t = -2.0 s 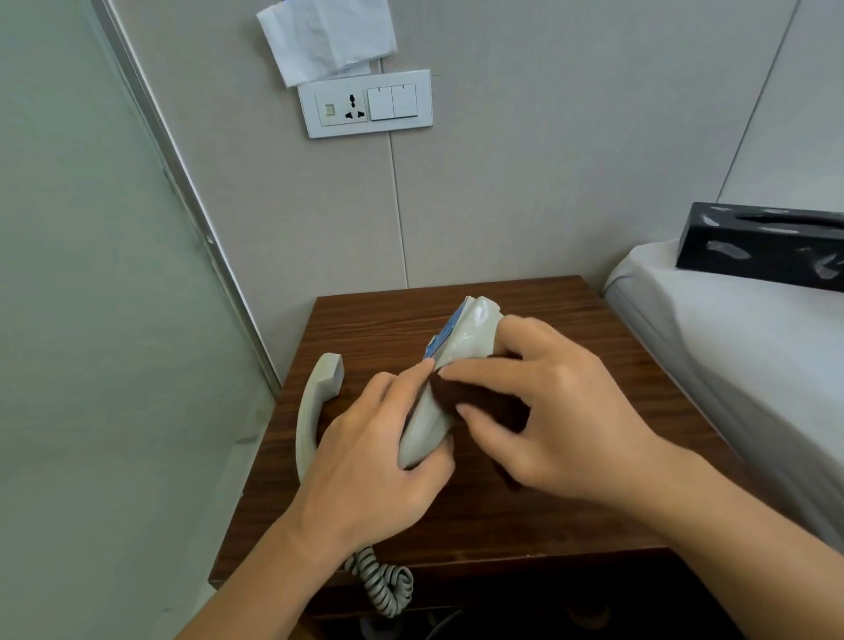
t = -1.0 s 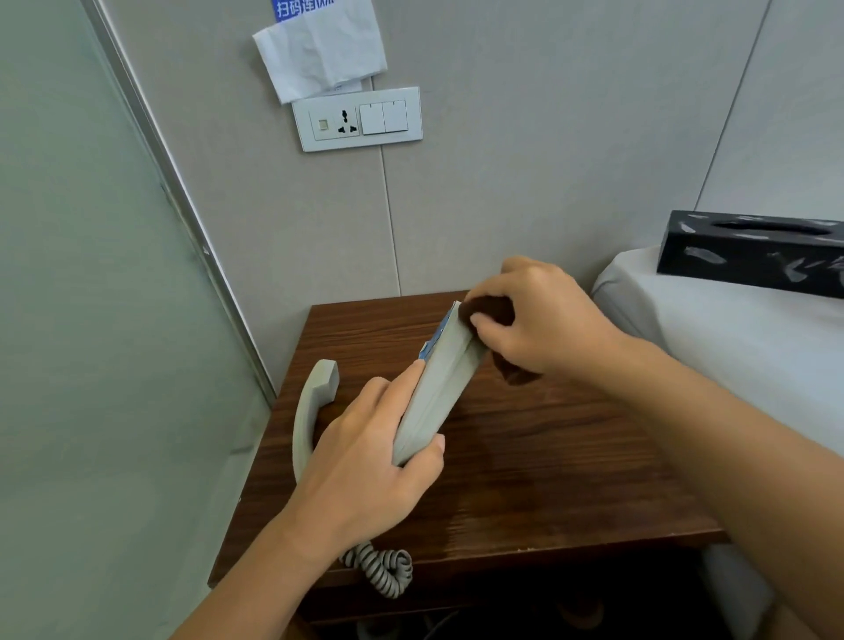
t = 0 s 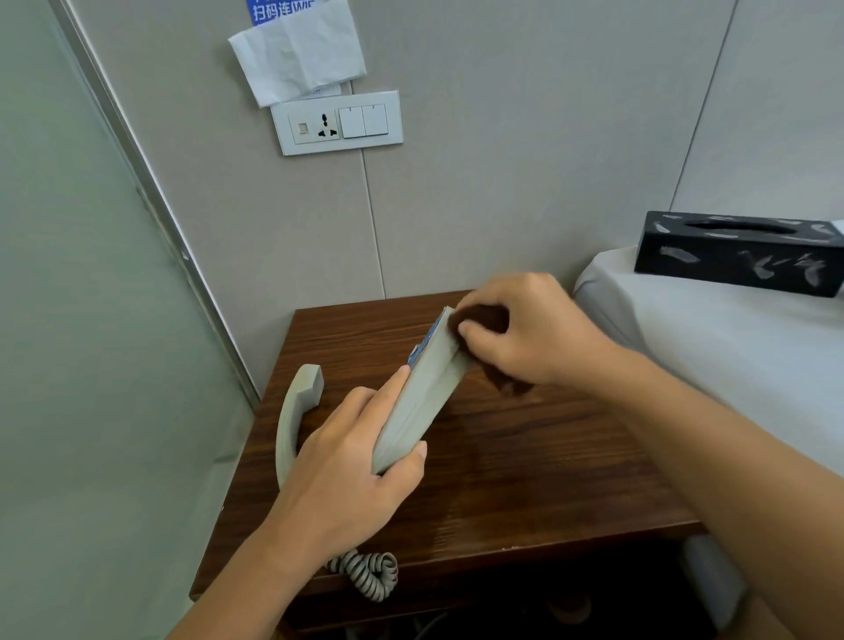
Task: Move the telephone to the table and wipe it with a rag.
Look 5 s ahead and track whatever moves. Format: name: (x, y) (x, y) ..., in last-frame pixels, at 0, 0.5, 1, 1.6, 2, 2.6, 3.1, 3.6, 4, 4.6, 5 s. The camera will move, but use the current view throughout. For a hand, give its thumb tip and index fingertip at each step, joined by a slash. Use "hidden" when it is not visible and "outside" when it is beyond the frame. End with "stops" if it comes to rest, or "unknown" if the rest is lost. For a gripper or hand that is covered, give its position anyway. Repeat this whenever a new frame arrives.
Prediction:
grey telephone base: (419, 391) (416, 402) (426, 371) (444, 355) (444, 357) (446, 344) (419, 350) (433, 342) (441, 383) (453, 378) (453, 377)
dark brown rag: (488, 338) (474, 351) (510, 317) (498, 359) (521, 349) (549, 345) (497, 393) (508, 382) (492, 364) (518, 363) (516, 366)
left hand: (424, 447)/(405, 358) (422, 453)/(407, 365) (413, 420)/(406, 349) (442, 391)/(431, 322) (443, 395)/(431, 334) (426, 388)/(407, 330) (438, 409)/(380, 330) (431, 379)/(402, 312) (462, 421)/(437, 335) (448, 435)/(428, 349) (451, 435)/(429, 349)
right hand: (461, 326)/(451, 324) (447, 340)/(437, 339) (490, 293)/(479, 285) (481, 359)/(478, 324) (501, 334)/(498, 309) (531, 330)/(532, 295) (474, 387)/(465, 343) (484, 374)/(483, 332) (469, 363)/(461, 321) (495, 353)/(491, 324) (493, 361)/(489, 335)

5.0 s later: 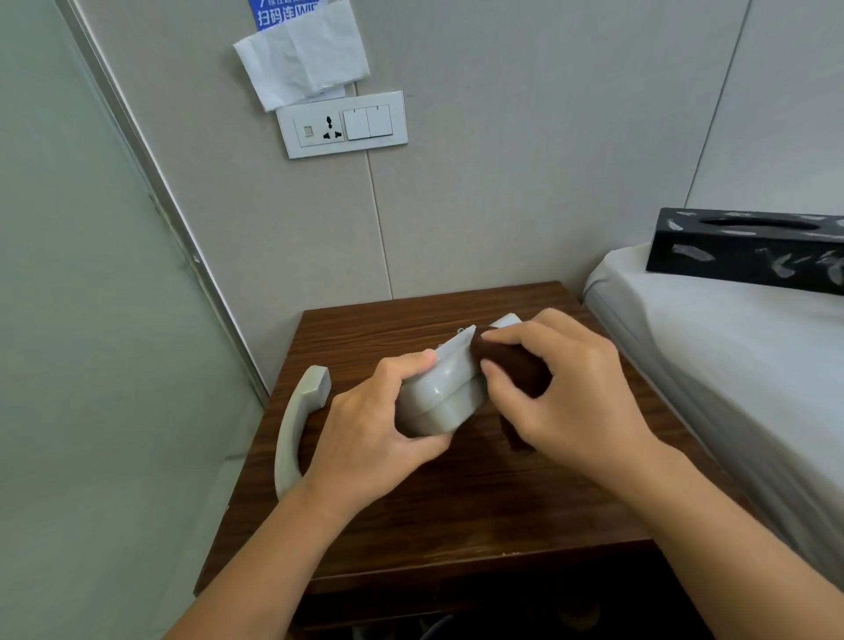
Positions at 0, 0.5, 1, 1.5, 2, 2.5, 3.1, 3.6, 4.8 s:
grey telephone base: (451, 380) (442, 359) (416, 387) (443, 383) (438, 380) (425, 395) (449, 387) (448, 387) (444, 381)
dark brown rag: (514, 369) (568, 356) (503, 391) (519, 378) (512, 338) (463, 402) (508, 384) (489, 415) (486, 396)
left hand: (450, 438)/(426, 352) (430, 411)/(381, 332) (460, 405)/(415, 350) (456, 436)/(427, 358) (456, 435)/(431, 351) (448, 445)/(430, 363) (464, 449)/(438, 367) (456, 454)/(435, 371) (446, 439)/(446, 359)
right hand: (490, 365)/(487, 338) (554, 326)/(553, 299) (484, 374)/(481, 341) (494, 366)/(486, 333) (487, 326)/(484, 301) (436, 407)/(424, 384) (482, 382)/(479, 360) (455, 424)/(445, 407) (463, 396)/(455, 363)

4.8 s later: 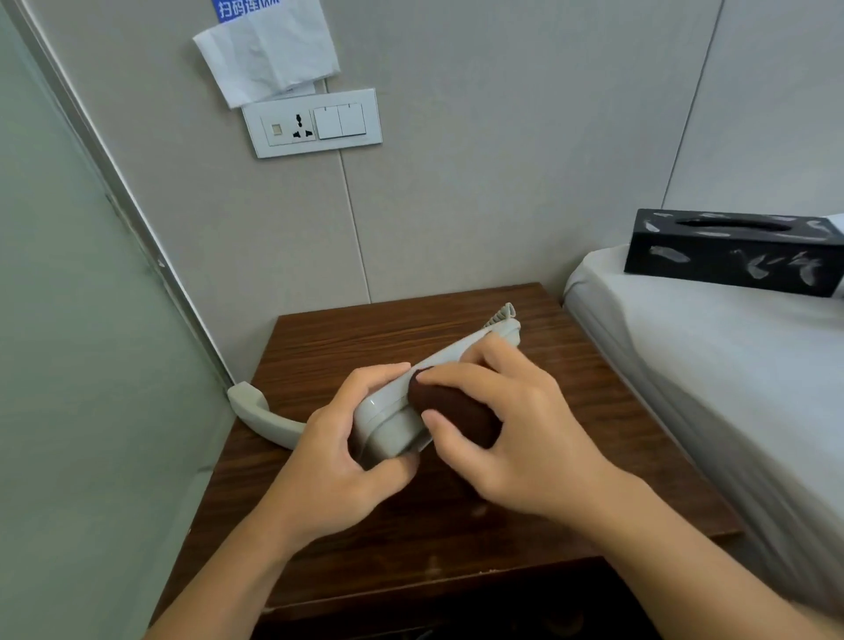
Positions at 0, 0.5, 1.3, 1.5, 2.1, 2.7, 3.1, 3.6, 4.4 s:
grey telephone base: (415, 393) (441, 379) (411, 377) (388, 381) (423, 422) (423, 437) (429, 454) (436, 459) (432, 460)
dark brown rag: (458, 409) (517, 369) (565, 365) (554, 373) (516, 407) (487, 426) (480, 439) (497, 447) (486, 446)
left hand: (419, 454)/(416, 370) (476, 399)/(452, 349) (383, 422)/(371, 347) (354, 421)/(338, 347) (367, 399)/(373, 397) (437, 451)/(372, 375) (466, 492)/(393, 393) (470, 506)/(399, 392) (471, 507)/(396, 395)
right hand: (433, 410)/(426, 375) (494, 359)/(489, 335) (552, 339)/(549, 313) (540, 342)/(538, 318) (493, 389)/(494, 362) (471, 415)/(455, 396) (469, 458)/(449, 428) (483, 467)/(467, 451) (480, 464)/(454, 449)

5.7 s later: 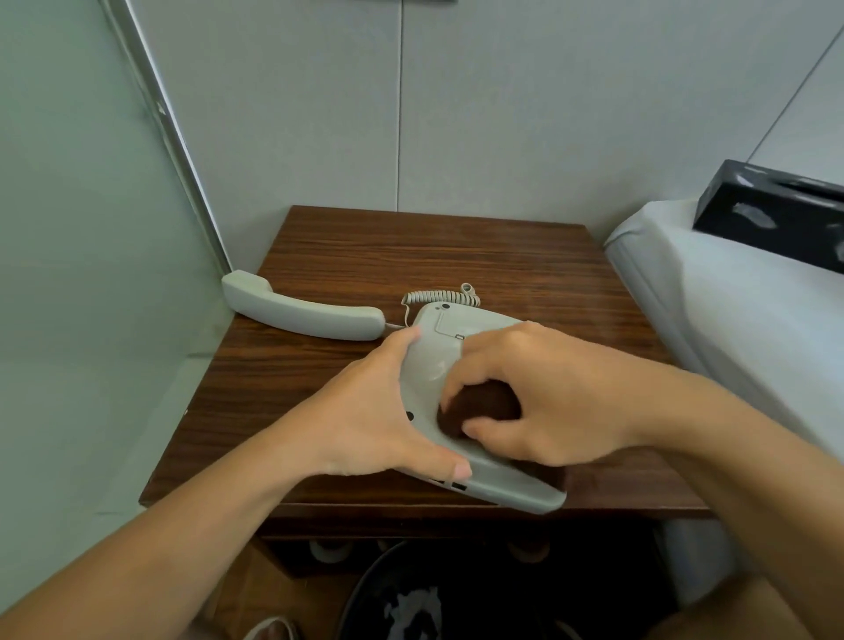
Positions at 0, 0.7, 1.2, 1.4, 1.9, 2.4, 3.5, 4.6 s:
grey telephone base: (464, 402) (488, 408) stops
dark brown rag: (483, 410) (478, 391) (480, 388) (475, 381) (503, 318) (484, 352) (536, 335) (566, 345)
left hand: (469, 479)/(428, 318) (478, 481)/(439, 330) (484, 483)/(441, 326) (484, 486)/(441, 326) (483, 480)/(433, 318) (483, 486)/(438, 325) (543, 425)/(474, 326) (531, 440)/(455, 313)
right hand: (462, 427)/(445, 420) (442, 402)/(430, 402) (443, 395)/(433, 397) (443, 386)/(444, 390) (477, 317)/(465, 314) (465, 359)/(443, 354) (520, 332)/(495, 320) (553, 355)/(520, 348)

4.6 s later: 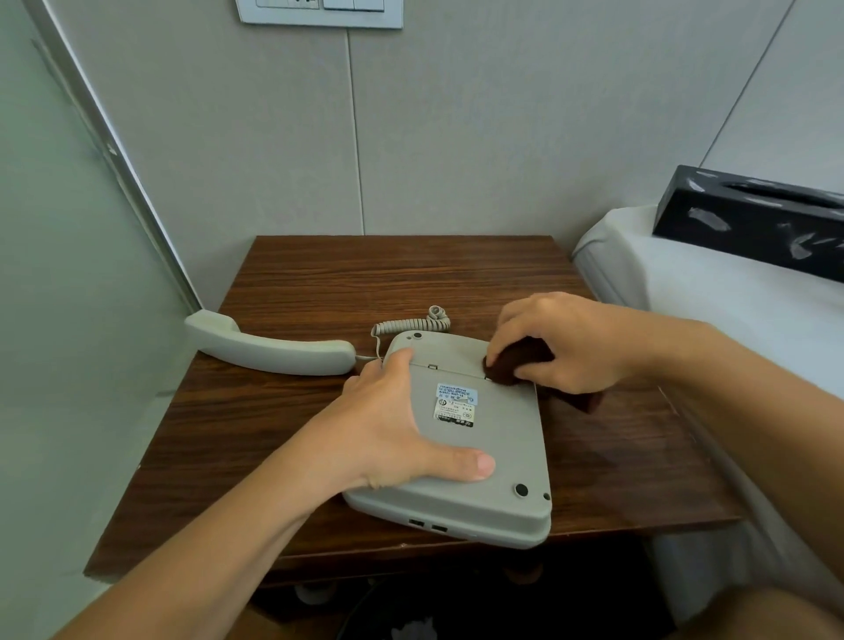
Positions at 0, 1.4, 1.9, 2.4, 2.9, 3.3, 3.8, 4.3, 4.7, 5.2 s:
grey telephone base: (455, 433) (455, 431) (455, 431) (453, 433) (456, 439) (460, 434) (474, 287) (484, 296) (491, 330) (489, 358)
dark brown rag: (530, 364) (555, 393) (563, 385) (551, 437) (559, 477) (590, 487) (598, 278) (582, 324) (586, 336) (573, 328)
left hand: (494, 470)/(417, 339) (496, 466)/(418, 343) (498, 467)/(417, 342) (498, 467)/(420, 344) (412, 566)/(440, 388) (414, 508)/(415, 374) (461, 256)/(419, 234) (428, 334)/(428, 283) (454, 364)/(425, 315) (428, 393)/(410, 327)
right hand: (518, 375)/(485, 371) (537, 396)/(509, 390) (545, 383)/(515, 378) (541, 456)/(508, 440) (519, 562)/(517, 438) (526, 525)/(544, 410) (544, 268)/(584, 196) (543, 303)/(573, 247) (553, 310)/(574, 263) (536, 345)/(546, 288)

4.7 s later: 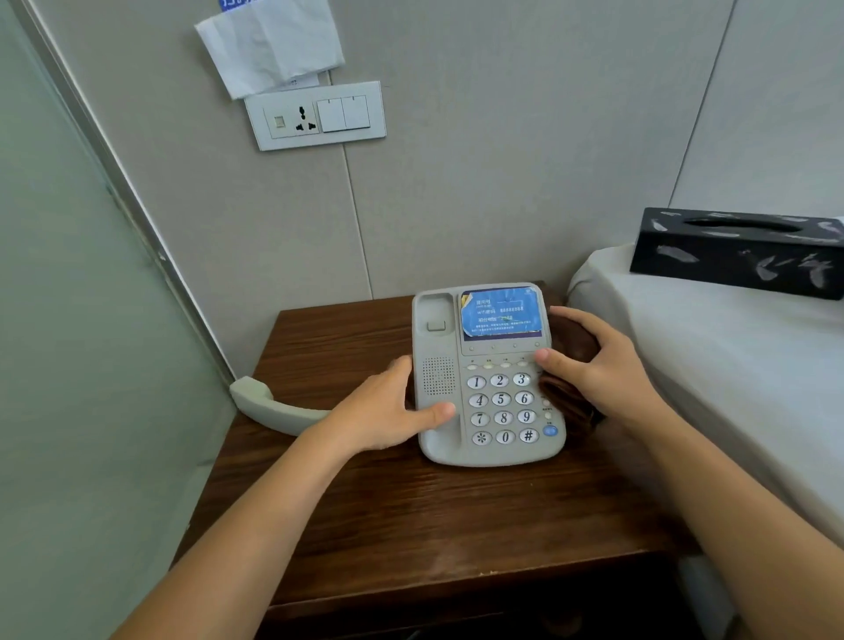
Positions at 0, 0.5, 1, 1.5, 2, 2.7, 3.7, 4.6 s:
grey telephone base: (485, 376) (486, 403) (481, 404) (481, 404) (481, 404) (481, 404) (450, 402) (305, 329)
grey telephone handset: (289, 417) (289, 417) (274, 426) (277, 405) (322, 431) (374, 389) (406, 397) (264, 323)
dark brown rag: (570, 373) (557, 368) (529, 408) (531, 404) (527, 407) (529, 405) (508, 414) (333, 333)
left hand: (454, 410)/(427, 368) (432, 440)/(413, 381) (298, 475)/(305, 446) (262, 437)/(303, 427) (308, 421)/(340, 383) (383, 373)/(383, 310) (442, 487)/(400, 352) (283, 385)/(257, 299)
right hand: (536, 354)/(551, 310) (527, 386)/(529, 334) (498, 416)/(496, 379) (503, 407)/(502, 373) (501, 410)/(497, 377) (502, 408)/(497, 372) (491, 471)/(475, 360) (316, 367)/(325, 305)

